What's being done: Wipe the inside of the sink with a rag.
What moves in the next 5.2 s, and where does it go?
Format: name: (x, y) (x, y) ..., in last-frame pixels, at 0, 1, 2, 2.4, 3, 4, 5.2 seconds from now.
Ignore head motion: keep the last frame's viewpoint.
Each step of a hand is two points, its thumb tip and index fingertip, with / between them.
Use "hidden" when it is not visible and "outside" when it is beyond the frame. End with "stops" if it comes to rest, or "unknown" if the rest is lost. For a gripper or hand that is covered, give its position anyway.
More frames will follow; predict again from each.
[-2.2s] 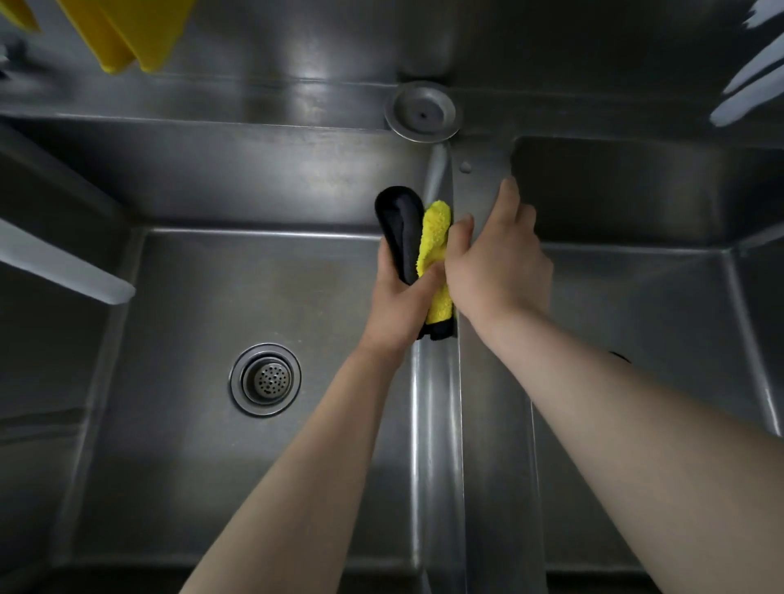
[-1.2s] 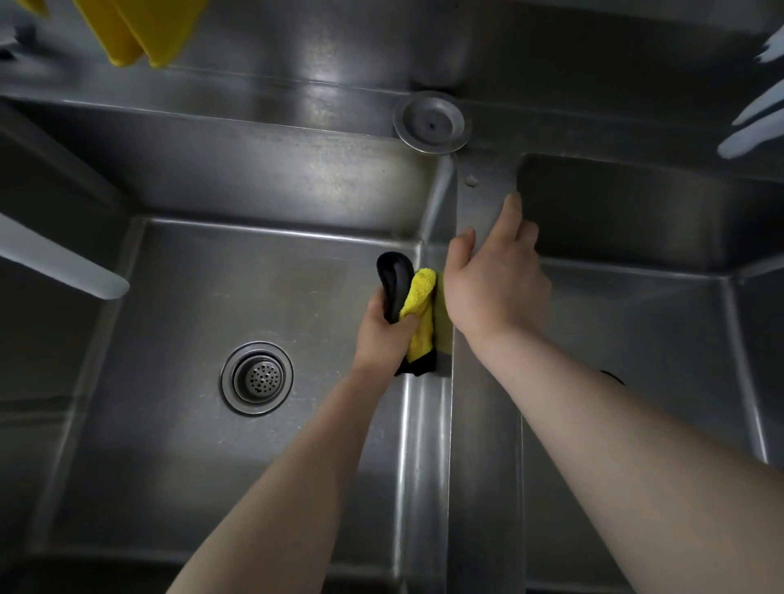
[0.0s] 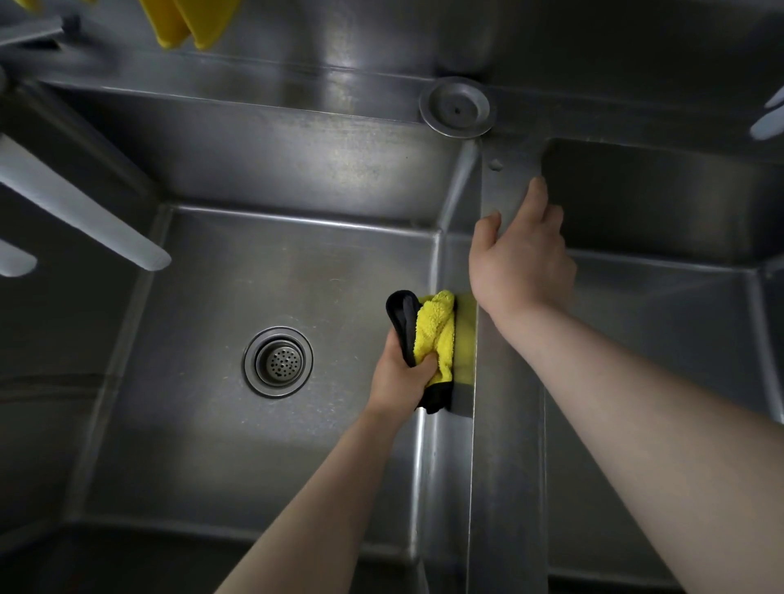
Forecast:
yellow and black rag: (425, 345) (435, 383) (434, 403) (428, 433) (422, 411) (417, 498) (407, 487)
left hand: (430, 358)/(417, 318) (438, 402)/(441, 362) (434, 440)/(438, 385) (440, 479)/(430, 419) (420, 438)/(418, 396) (414, 554)/(420, 470) (415, 513)/(408, 470)
right hand: (500, 212)/(545, 174) (499, 211)/(544, 175) (513, 351)/(548, 305) (512, 354)/(547, 310) (505, 353)/(537, 310) stops

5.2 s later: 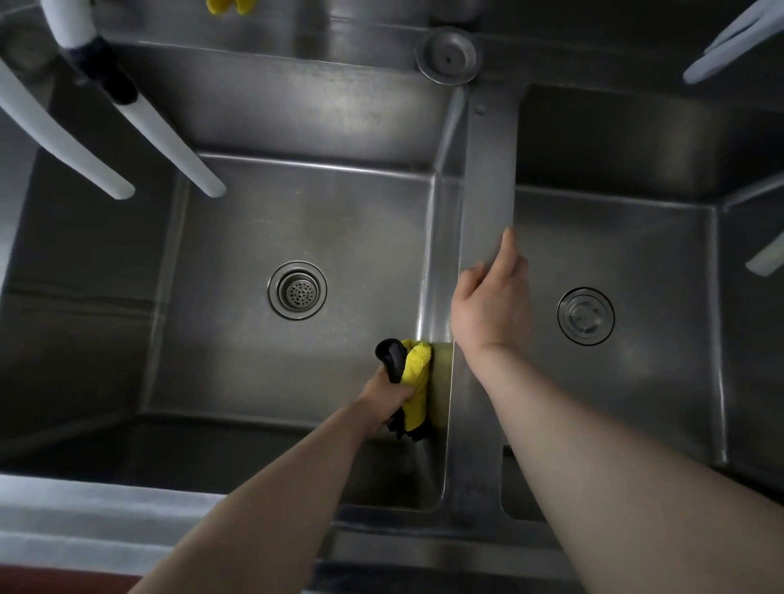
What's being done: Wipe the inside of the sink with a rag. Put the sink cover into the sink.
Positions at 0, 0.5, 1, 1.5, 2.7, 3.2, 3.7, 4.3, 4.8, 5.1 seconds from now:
yellow and black rag: (408, 385) (419, 407) (380, 409) (174, 374) outside outside stops
round metal sink cover: (448, 58) (448, 58) (448, 58) (448, 58) (448, 58) (448, 58) (448, 58) (439, 54) (421, 53) (348, 148)
left hand: (414, 396)/(408, 371) (423, 420)/(410, 383) (376, 427)/(374, 387) (154, 388)/(153, 358) outside (109, 305)/(116, 275) (276, 329)/(285, 318) (265, 350)/(272, 336) (247, 354)/(255, 341) (229, 350)/(235, 338)
right hand: (482, 266)/(512, 231) (486, 268)/(516, 231) (485, 272)/(511, 236) (343, 418)/(331, 379) (340, 416)/(324, 394) (390, 296)/(382, 276) (447, 91)/(482, 64) (409, 72)/(472, 23) (395, 84)/(447, 30) (332, 180)/(357, 118)

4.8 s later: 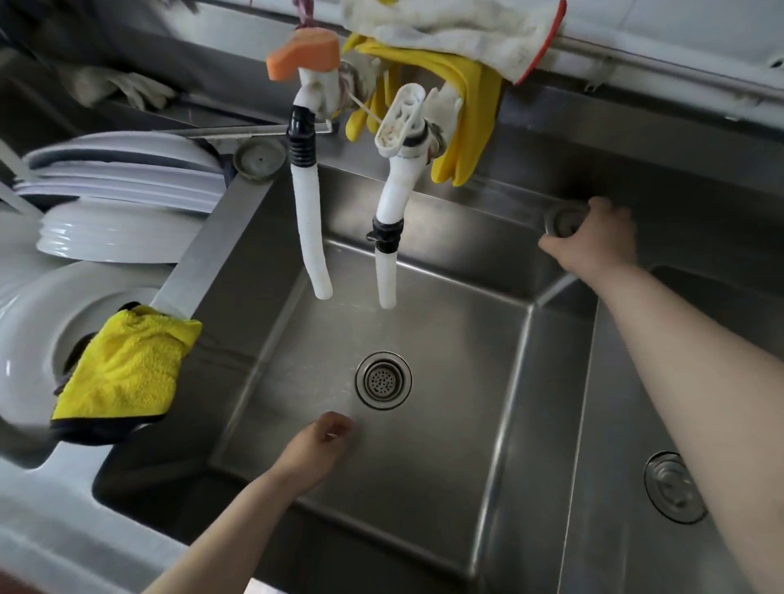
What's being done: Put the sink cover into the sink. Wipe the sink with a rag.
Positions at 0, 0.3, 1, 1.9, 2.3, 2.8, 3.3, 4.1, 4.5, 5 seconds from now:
yellow and black rag: (125, 374) (125, 374) (125, 374) (125, 374) (125, 374) (125, 374) (125, 374) (129, 336) (187, 379) (348, 412)
round metal sink cover: (566, 222) (483, 279) (387, 381) (379, 378) stops
left hand: (342, 441)/(352, 429) (327, 432)/(336, 422) (327, 438)/(336, 423) (325, 441)/(340, 421) (325, 444)/(336, 428) (314, 449)/(328, 433) (218, 435)/(208, 391) (122, 372)/(136, 316) (185, 388)/(192, 337) (354, 430)/(350, 386)
right hand: (540, 241)/(592, 210) (464, 303)/(497, 257) (375, 404)/(387, 368) (374, 410)/(380, 381) (378, 411)/(388, 380) (367, 426)/(382, 401) (347, 447)/(353, 428) (279, 428)/(274, 412) (273, 397)/(267, 396) (342, 383)/(340, 393)

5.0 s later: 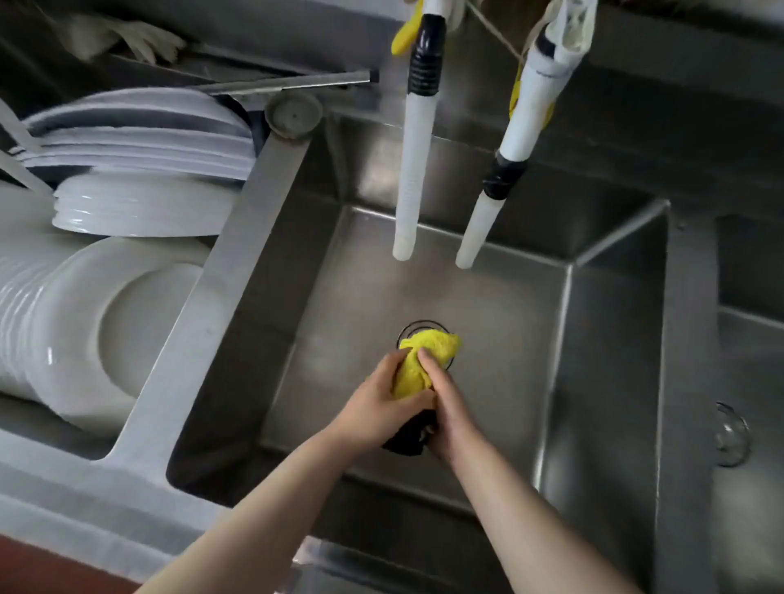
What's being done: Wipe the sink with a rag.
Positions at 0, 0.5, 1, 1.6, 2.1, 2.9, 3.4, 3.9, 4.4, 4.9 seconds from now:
yellow and black rag: (419, 380) (501, 319) (476, 307) (456, 336) (438, 393) (439, 390) (436, 394) (500, 400) (483, 311) (373, 296)
round metal sink cover: (424, 331) (424, 331) (424, 331) (424, 331) (422, 354) (416, 361) (430, 345) (428, 346) stops
left hand: (437, 396)/(415, 354) (356, 374)/(343, 352) (365, 392)/(361, 371) (366, 394)/(363, 373) (366, 396)/(363, 374) (385, 401)/(401, 364) (408, 376)/(416, 343) (416, 370)/(424, 342) (377, 380)/(378, 348) (333, 361)/(324, 357)
right hand: (410, 351)/(397, 362) (494, 311)/(506, 299) (466, 318)/(477, 290) (447, 361)/(458, 321) (434, 430)/(433, 380) (440, 412)/(443, 371) (439, 429)/(442, 381) (499, 419)/(515, 382) (475, 317)/(491, 291) (372, 299)/(373, 280)

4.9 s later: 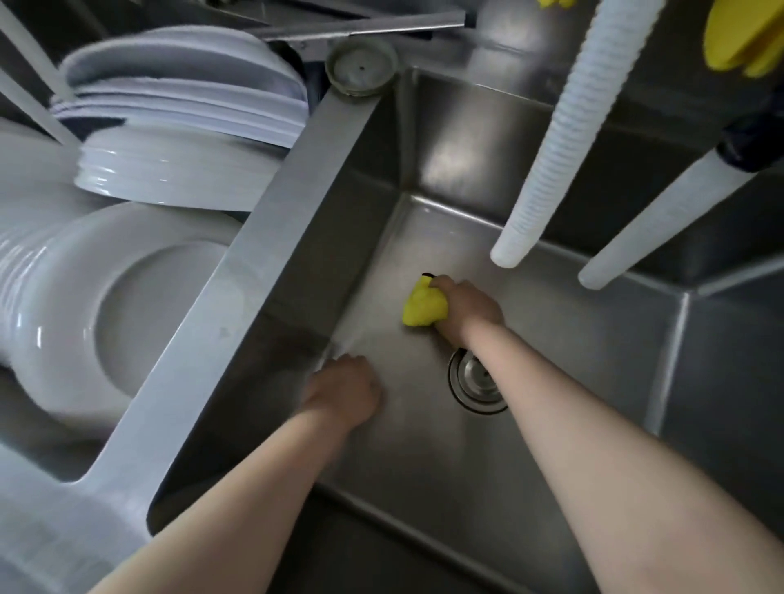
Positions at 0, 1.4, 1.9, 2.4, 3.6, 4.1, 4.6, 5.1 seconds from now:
yellow and black rag: (428, 305) hidden outside hidden hidden hidden hidden hidden

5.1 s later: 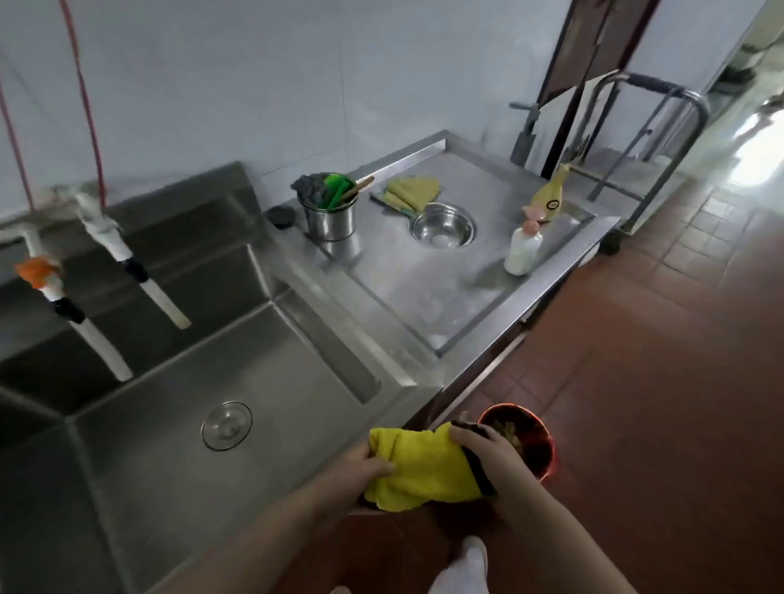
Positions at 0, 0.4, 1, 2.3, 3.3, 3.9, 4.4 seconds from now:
yellow and black rag: (426, 467) (470, 389) (444, 330) (435, 308) (437, 306) (426, 256) (410, 130)
left hand: (393, 464)/(400, 444) (459, 392)/(441, 382) (438, 332)/(415, 328) (427, 343)/(406, 324) (420, 265)/(421, 269) (385, 195)/(386, 197) (374, 111)/(380, 111)
right hand: (446, 428)/(454, 426) (482, 357)/(485, 358) (454, 319)/(462, 311) (467, 316)/(475, 311) (455, 300)/(454, 292) (423, 206)/(430, 209) (430, 123)/(432, 106)

